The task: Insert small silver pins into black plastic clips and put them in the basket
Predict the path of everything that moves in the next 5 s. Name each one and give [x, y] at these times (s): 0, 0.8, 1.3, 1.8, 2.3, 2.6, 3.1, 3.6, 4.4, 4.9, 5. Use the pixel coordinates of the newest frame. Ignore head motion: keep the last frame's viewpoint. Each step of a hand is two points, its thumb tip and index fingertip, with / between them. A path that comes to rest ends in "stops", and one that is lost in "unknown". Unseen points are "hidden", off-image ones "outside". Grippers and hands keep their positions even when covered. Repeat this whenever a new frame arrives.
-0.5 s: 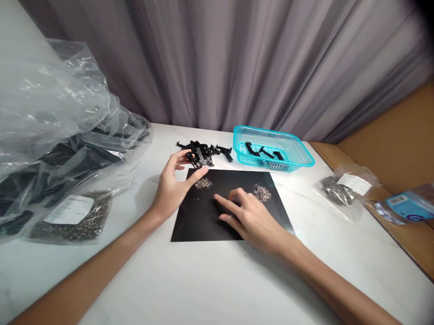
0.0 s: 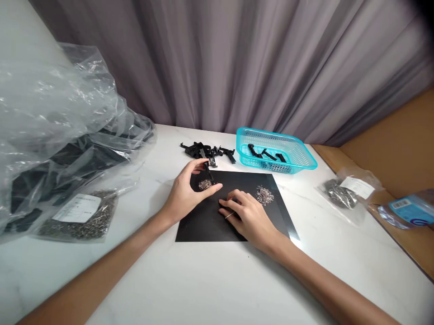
black plastic clip: [210, 175] [221, 187] [218, 182] [230, 202] [232, 206] [233, 207] [233, 209] [235, 211] stops
thin metal rod tool: [229, 215] [230, 212] [259, 218] [270, 199] [275, 196] [270, 197] [260, 199] [260, 199] [259, 208] [250, 205] [249, 205]
left hand: [219, 183]/[211, 161] [228, 200]/[225, 173] [226, 195]/[221, 169] [234, 216]/[236, 189] [237, 222]/[238, 193] [238, 223]/[239, 194] [238, 224]/[241, 195] [242, 229]/[239, 199] [243, 230]/[239, 199] stops
right hand: [223, 209]/[220, 203] [226, 203]/[220, 200] [263, 210]/[255, 205] [271, 195]/[265, 196] [269, 196]/[265, 197] [262, 198]/[254, 194] [256, 198]/[252, 201] [257, 198]/[253, 201] [247, 199]/[247, 200] [240, 197]/[240, 198] [240, 197]/[239, 199]

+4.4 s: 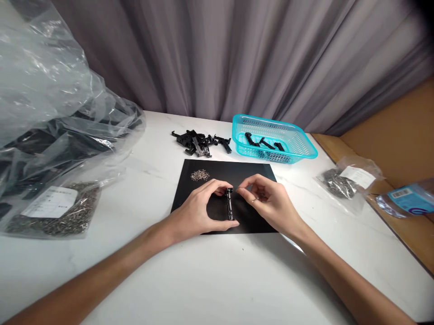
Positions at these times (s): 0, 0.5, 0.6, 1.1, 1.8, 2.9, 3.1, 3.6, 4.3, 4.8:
thin metal rod tool: [254, 200] [244, 197] [243, 197] [238, 203] [243, 202] [243, 209] [250, 205] [250, 214] [247, 219] hidden
right hand: [241, 191]/[241, 193] [234, 189]/[233, 191] [233, 189]/[233, 191] [234, 193]/[230, 194] [235, 196]/[226, 191] [234, 201]/[224, 199] [240, 197]/[229, 189] [240, 205]/[229, 195] [243, 206]/[225, 198] [231, 196]/[235, 193]

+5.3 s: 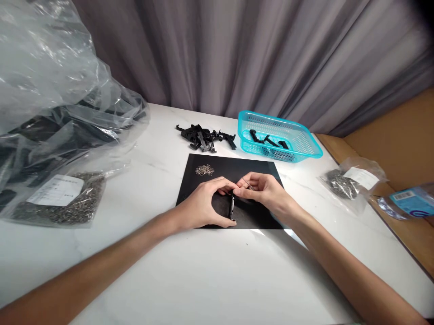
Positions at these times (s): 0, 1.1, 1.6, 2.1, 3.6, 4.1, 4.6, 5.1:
black plastic clip: [232, 206] [236, 206] [236, 206] [235, 202] [232, 195] [231, 196] [232, 194] [234, 193]
left hand: [236, 224]/[241, 196] [239, 226]/[239, 191] [239, 225]/[240, 191] [238, 222]/[239, 190] [238, 214]/[233, 184] [237, 212]/[233, 185] [239, 212]/[234, 182] [233, 206]/[238, 178]
right hand: [234, 193]/[239, 189] [245, 186]/[244, 191] [243, 189]/[238, 193] [269, 167]/[259, 177] [250, 177]/[250, 186] [250, 177]/[250, 185] [251, 178]/[246, 187] [233, 195]/[230, 200]

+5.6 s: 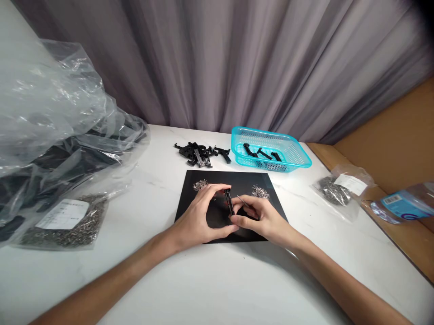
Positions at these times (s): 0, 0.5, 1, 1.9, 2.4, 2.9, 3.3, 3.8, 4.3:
black plastic clip: [230, 205] [229, 206] [232, 190] [257, 153] stops
black plastic clip: [198, 157] [198, 157] [198, 157] [198, 157] [196, 161] [187, 168] [216, 186] [219, 198] [225, 205]
thin metal rod tool: hidden hidden hidden [227, 209] [225, 220] [233, 211] [237, 203] hidden hidden
left hand: [233, 224]/[231, 189] [224, 195]/[227, 193] [218, 190]/[219, 187] [197, 176]/[201, 172] [202, 167]/[203, 162] [194, 169]/[193, 168] [218, 191]/[221, 186] [230, 203]/[223, 197] [233, 214]/[231, 206]
right hand: [229, 219]/[226, 210] [234, 222]/[228, 210] [247, 191]/[245, 192] [224, 209]/[215, 192] [223, 207]/[220, 210] [231, 204]/[228, 205] [236, 199]/[229, 200] [238, 195]/[236, 197] [237, 197]/[236, 202]

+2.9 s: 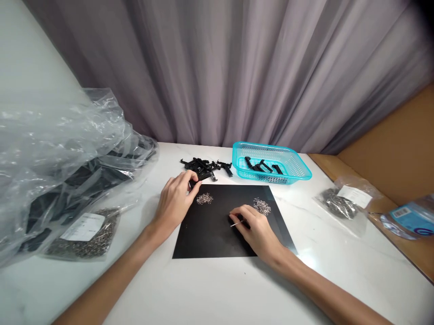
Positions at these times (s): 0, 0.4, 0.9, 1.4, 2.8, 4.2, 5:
black plastic clip: [193, 183] [218, 200] [221, 212] [226, 219] [226, 214] [227, 215] [229, 220]
left hand: [199, 183]/[198, 182] [221, 204]/[224, 199] [232, 216]/[225, 211] [235, 228]/[233, 220] [227, 228]/[231, 199] [226, 227]/[231, 199] [229, 230]/[236, 207]
right hand: [234, 217]/[231, 218] [238, 212]/[232, 213] [240, 208]/[238, 210] [238, 211]/[239, 215] [237, 222]/[237, 225] [237, 225]/[234, 225] [237, 234]/[235, 235]

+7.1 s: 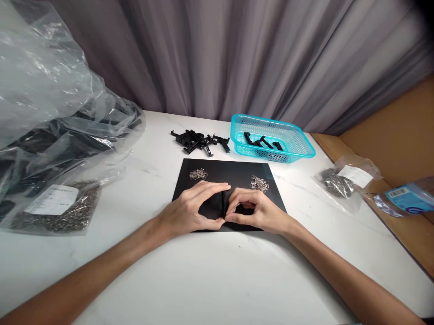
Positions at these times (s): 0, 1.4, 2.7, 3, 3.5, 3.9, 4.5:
black plastic clip: [224, 203] [218, 198] [219, 192] [221, 196] [224, 199] [224, 202] [229, 205]
thin metal rod tool: hidden [229, 207] [255, 189] [258, 188] [257, 197] [252, 199] [249, 199]
left hand: [221, 214]/[232, 190] [218, 211]/[223, 184] [224, 209]/[223, 179] [225, 216]/[224, 183] [227, 219]/[227, 186] [226, 221]/[227, 188] [233, 223]/[230, 192]
right hand: [227, 220]/[228, 218] [231, 206]/[223, 214] [254, 184]/[250, 185] [251, 183]/[249, 187] [240, 192]/[237, 192] [239, 192]/[234, 197] [234, 192]/[233, 193]

